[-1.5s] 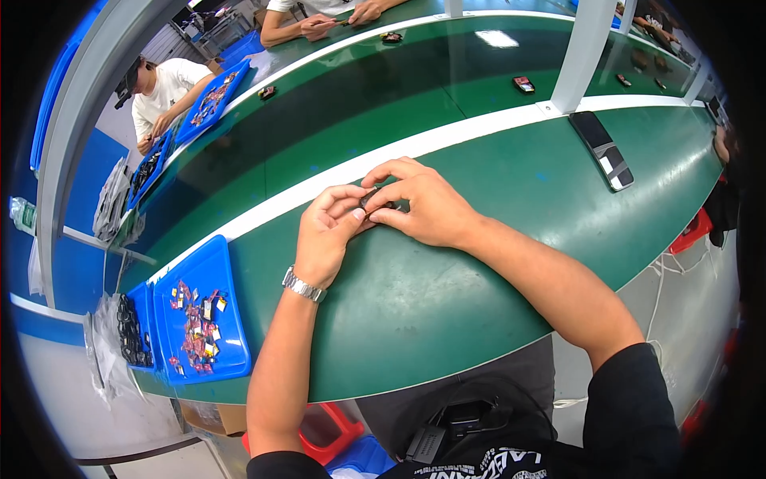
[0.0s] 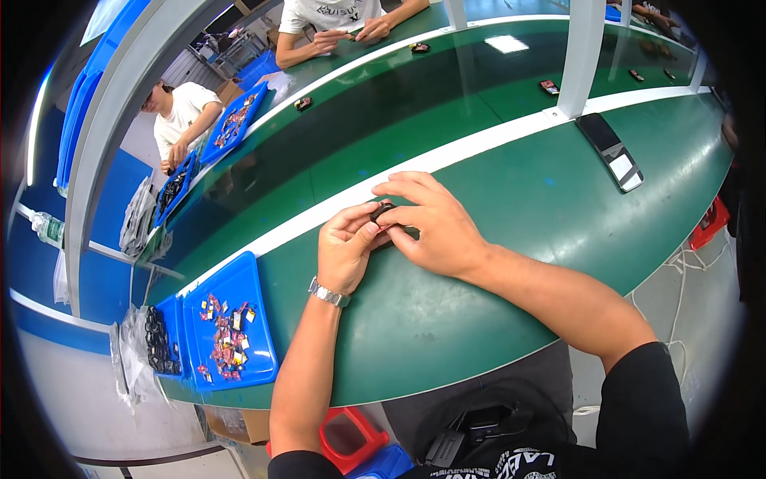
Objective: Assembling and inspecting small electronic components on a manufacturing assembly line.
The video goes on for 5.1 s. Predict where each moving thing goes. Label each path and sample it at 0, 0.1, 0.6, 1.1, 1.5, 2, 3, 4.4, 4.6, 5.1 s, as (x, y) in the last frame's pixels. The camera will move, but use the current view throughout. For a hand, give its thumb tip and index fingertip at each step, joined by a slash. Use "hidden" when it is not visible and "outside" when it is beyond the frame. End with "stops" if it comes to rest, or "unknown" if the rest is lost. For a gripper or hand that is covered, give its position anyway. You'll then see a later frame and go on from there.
small black casing with red circuit board: (383, 214) (384, 213) (382, 212) (381, 211) (381, 213) (379, 219) (385, 223) (415, 122) stops
left hand: (372, 223)/(374, 203) (374, 223)/(375, 202) (375, 221)/(373, 200) (376, 218)/(377, 198) (379, 216)/(380, 196) (379, 215)/(383, 196) (386, 223)/(385, 202) (368, 193)/(372, 192) (365, 190)/(369, 189) (376, 213)/(374, 214)
right hand: (395, 227)/(384, 221) (396, 227)/(385, 221) (398, 229)/(383, 220) (397, 220)/(395, 214) (398, 219)/(395, 213) (397, 213)/(391, 204) (397, 212)/(394, 201) (427, 104)/(427, 102) (434, 90)/(437, 85) (424, 179)/(447, 185)

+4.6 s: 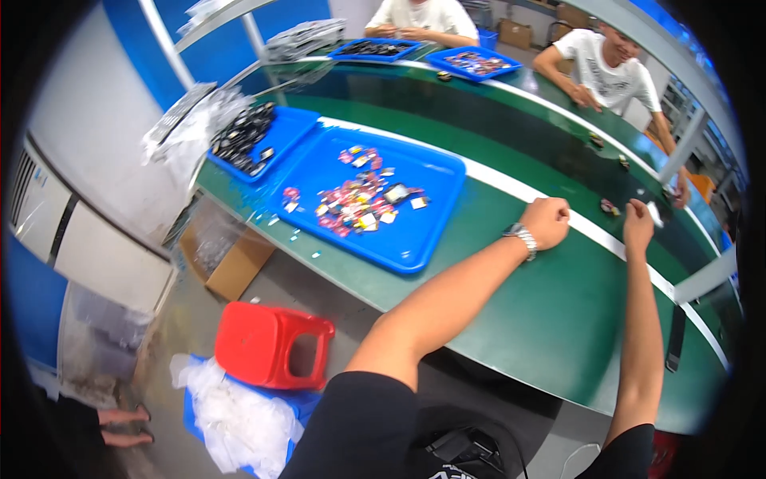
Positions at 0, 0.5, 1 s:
left hand: (559, 217)/(559, 218) (555, 238)/(549, 236) (565, 331)/(562, 331)
right hand: (623, 203)/(625, 202) (590, 248)/(596, 264) (597, 242)/(603, 257)

